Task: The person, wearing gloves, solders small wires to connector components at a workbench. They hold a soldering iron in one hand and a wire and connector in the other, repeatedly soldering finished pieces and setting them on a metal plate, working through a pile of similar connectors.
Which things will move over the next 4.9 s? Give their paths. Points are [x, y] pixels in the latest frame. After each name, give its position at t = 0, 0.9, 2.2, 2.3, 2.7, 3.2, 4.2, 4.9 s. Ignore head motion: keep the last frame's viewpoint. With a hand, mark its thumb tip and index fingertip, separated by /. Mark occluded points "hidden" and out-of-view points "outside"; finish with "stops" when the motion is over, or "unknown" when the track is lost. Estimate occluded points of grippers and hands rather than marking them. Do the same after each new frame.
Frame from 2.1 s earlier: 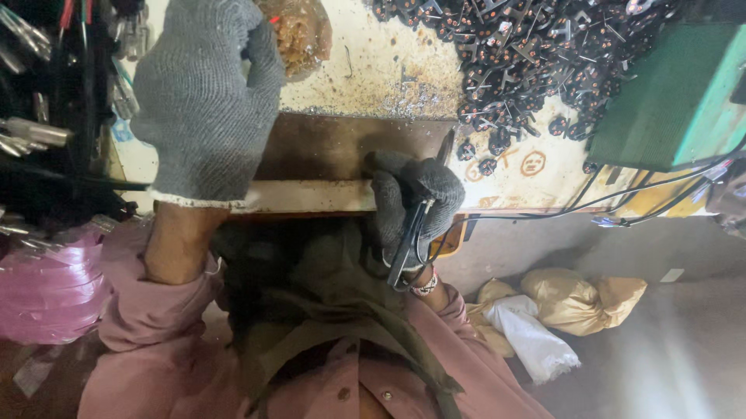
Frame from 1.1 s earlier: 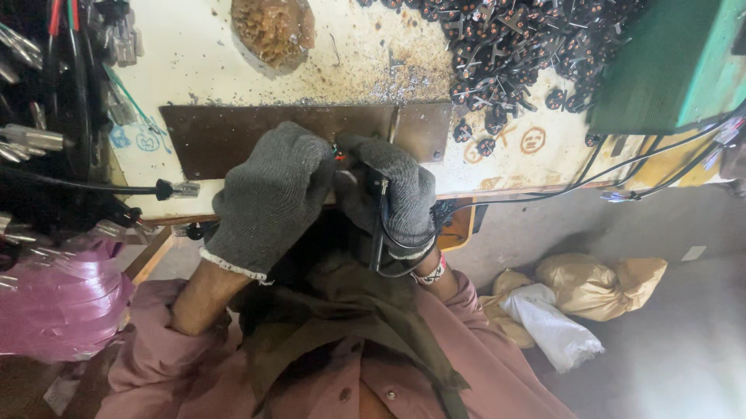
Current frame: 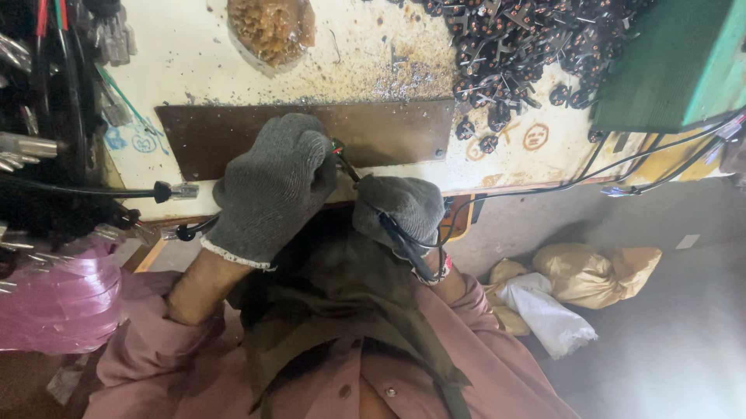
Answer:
soldering iron: [387, 221] [382, 220] [439, 217] [409, 200] [465, 181] [363, 196] [439, 203] [437, 179]
black cable with colored wires: [335, 151] [333, 151] [286, 157] [292, 154] [296, 156] [295, 155] [316, 194] hidden
small round black connector: [338, 144] [338, 144] [293, 155] [298, 152] [300, 153] [300, 152] [380, 197] hidden
left hand: [327, 158]/[320, 152] [330, 154]/[320, 153] [277, 155]/[277, 169] [277, 159]/[280, 166] [288, 164]/[285, 167] [284, 156]/[285, 165] [310, 209]/[301, 187] unknown
right hand: [359, 203]/[366, 193] [356, 210]/[362, 191] [396, 196]/[402, 171] [394, 183]/[400, 164] [435, 129]/[469, 117] [358, 176]/[356, 163] [417, 167]/[410, 171] [421, 157]/[398, 145]

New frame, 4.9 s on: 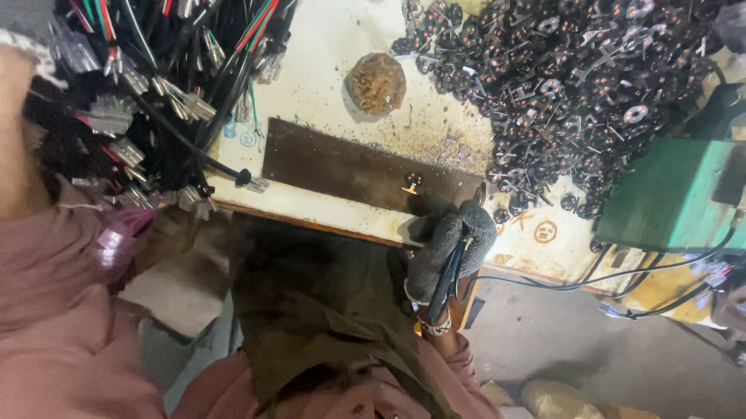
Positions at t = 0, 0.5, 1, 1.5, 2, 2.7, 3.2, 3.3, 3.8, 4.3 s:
soldering iron: [459, 247] [456, 245] [413, 266] [424, 257] [421, 258] [433, 258] [445, 259] [446, 247] [424, 239] [417, 277]
small round black connector: [413, 180] [413, 180] [413, 180] [413, 180] [413, 180] [413, 180] [413, 180] [413, 180] [398, 200] [382, 193]
black cable with colored wires: hidden hidden hidden [354, 224] [362, 232] [373, 238] [364, 186] [328, 145] [363, 193] [378, 200]
right hand: [451, 224]/[432, 212] [443, 217]/[461, 206] [397, 236]/[395, 229] [395, 223]/[393, 225] [367, 243]/[375, 232] [384, 238]/[398, 232] [419, 215]/[444, 213] [415, 202]/[436, 193] [422, 206]/[413, 195] [400, 248]/[407, 237]

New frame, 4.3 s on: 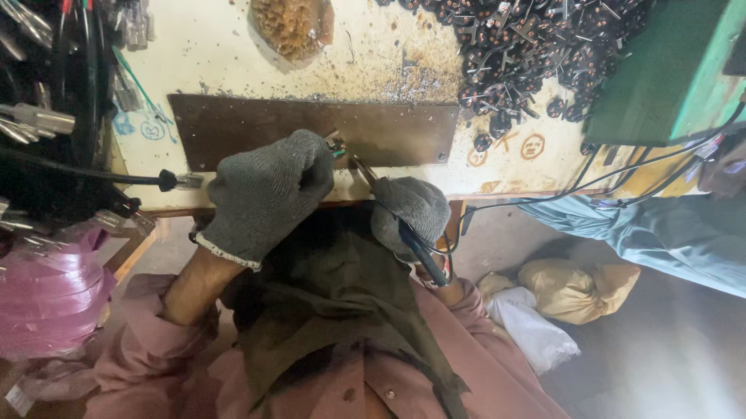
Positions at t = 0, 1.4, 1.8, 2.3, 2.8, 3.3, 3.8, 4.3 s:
soldering iron: [400, 223] [391, 212] [383, 222] [388, 218] [395, 215] [445, 217] [399, 203] [391, 218]
left hand: [333, 164]/[314, 167] [334, 155]/[325, 153] [333, 161]/[330, 152] [336, 169]/[332, 155] [334, 158]/[322, 160] [329, 155]/[314, 170] [331, 161]/[315, 165] [342, 167]/[321, 159]
right hand: [375, 197]/[379, 184] [366, 206]/[367, 180] [357, 205]/[366, 196] [355, 210]/[367, 193] [365, 209]/[377, 195] [404, 182]/[407, 182] [358, 167]/[359, 151] [350, 194]/[356, 185]

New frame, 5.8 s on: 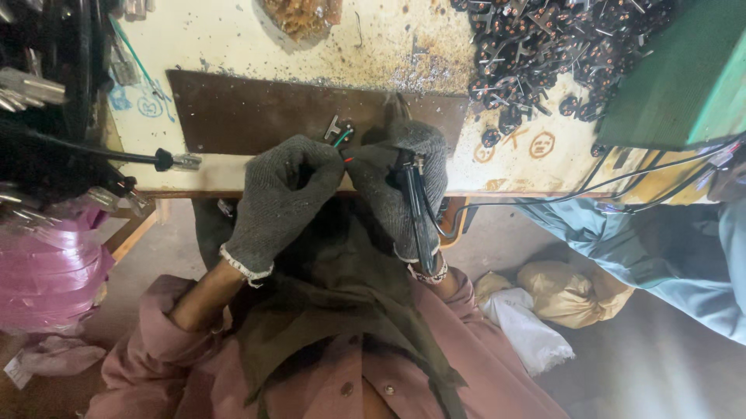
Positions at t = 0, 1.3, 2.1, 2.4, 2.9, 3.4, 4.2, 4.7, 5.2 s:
soldering iron: [411, 186] [389, 188] [387, 182] [402, 178] [395, 207] [393, 205] [395, 205] [400, 198] [443, 194]
left hand: [336, 169]/[335, 165] [325, 154]/[322, 143] [332, 147]/[330, 138] [326, 142]/[325, 138] [334, 142]/[324, 144] [331, 148]/[324, 148] [336, 153]/[325, 150] [329, 149]/[324, 147] [328, 145]/[327, 146]
right hand: [359, 173]/[360, 162] [353, 153]/[365, 136] [347, 157]/[354, 131] [356, 184]/[377, 134] [370, 198]/[377, 179] [370, 201]/[375, 177] [363, 190]/[369, 178] [375, 178]/[374, 164] [406, 154]/[417, 147]

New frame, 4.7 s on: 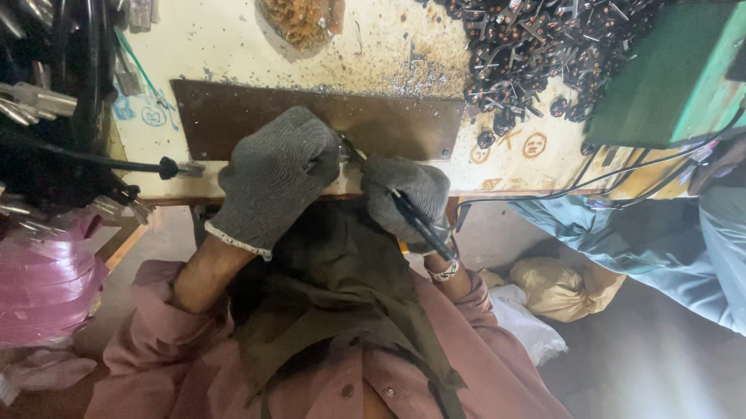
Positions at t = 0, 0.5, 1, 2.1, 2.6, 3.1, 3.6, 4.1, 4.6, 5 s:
soldering iron: [399, 199] [440, 194] [419, 172] [412, 197] [446, 139] [435, 182] [399, 226] [437, 220] [410, 203] [414, 204]
black cable with colored wires: hidden hidden [324, 142] [296, 167] hidden hidden hidden hidden hidden hidden
black cable with colored wires: hidden hidden hidden hidden hidden [73, 12] [327, 125] [321, 170] [341, 186] [334, 183]
left hand: [329, 153]/[324, 151] [328, 150]/[328, 151] [317, 144]/[314, 149] [284, 189]/[271, 158] [462, 214]/[485, 164] [64, 68]/[18, 29] [344, 156]/[357, 141] [307, 187]/[305, 176] [321, 209]/[322, 183] [313, 193]/[311, 178]
right hand: [374, 180]/[372, 167] [403, 156]/[414, 149] [403, 151]/[404, 126] [383, 162]/[373, 148] [431, 134]/[417, 129] [418, 134]/[417, 121] [350, 198]/[367, 166] [373, 191]/[390, 169] [348, 192]/[355, 173] [350, 191]/[367, 168]

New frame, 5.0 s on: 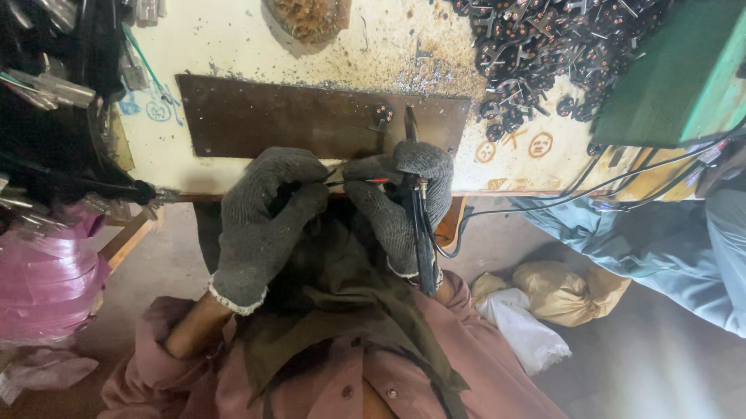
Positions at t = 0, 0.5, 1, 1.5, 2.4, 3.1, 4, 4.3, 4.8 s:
soldering iron: [418, 204] [416, 207] [417, 202] [404, 175] [409, 211] [402, 211] [392, 212] [401, 202] [450, 177]
small round black connector: [382, 115] [382, 115] [382, 115] [372, 127] [348, 134] stops
black cable with colored wires: [338, 182] [331, 192] [343, 210] [282, 53] [343, 142] stops
left hand: [317, 191]/[316, 176] [311, 190]/[318, 182] [328, 205]/[329, 191] [303, 45]/[293, 49] [338, 151]/[319, 158] [346, 146]/[330, 150] [341, 154]/[332, 145] [343, 158]/[333, 147] [337, 151]/[325, 151]
right hand: [354, 189]/[372, 167] [346, 198]/[364, 165] [352, 188]/[379, 160] [358, 142]/[381, 125] [384, 196]/[391, 178] [378, 203]/[382, 185] [379, 207]/[386, 186] [398, 185]/[388, 172] [426, 166]/[430, 149]

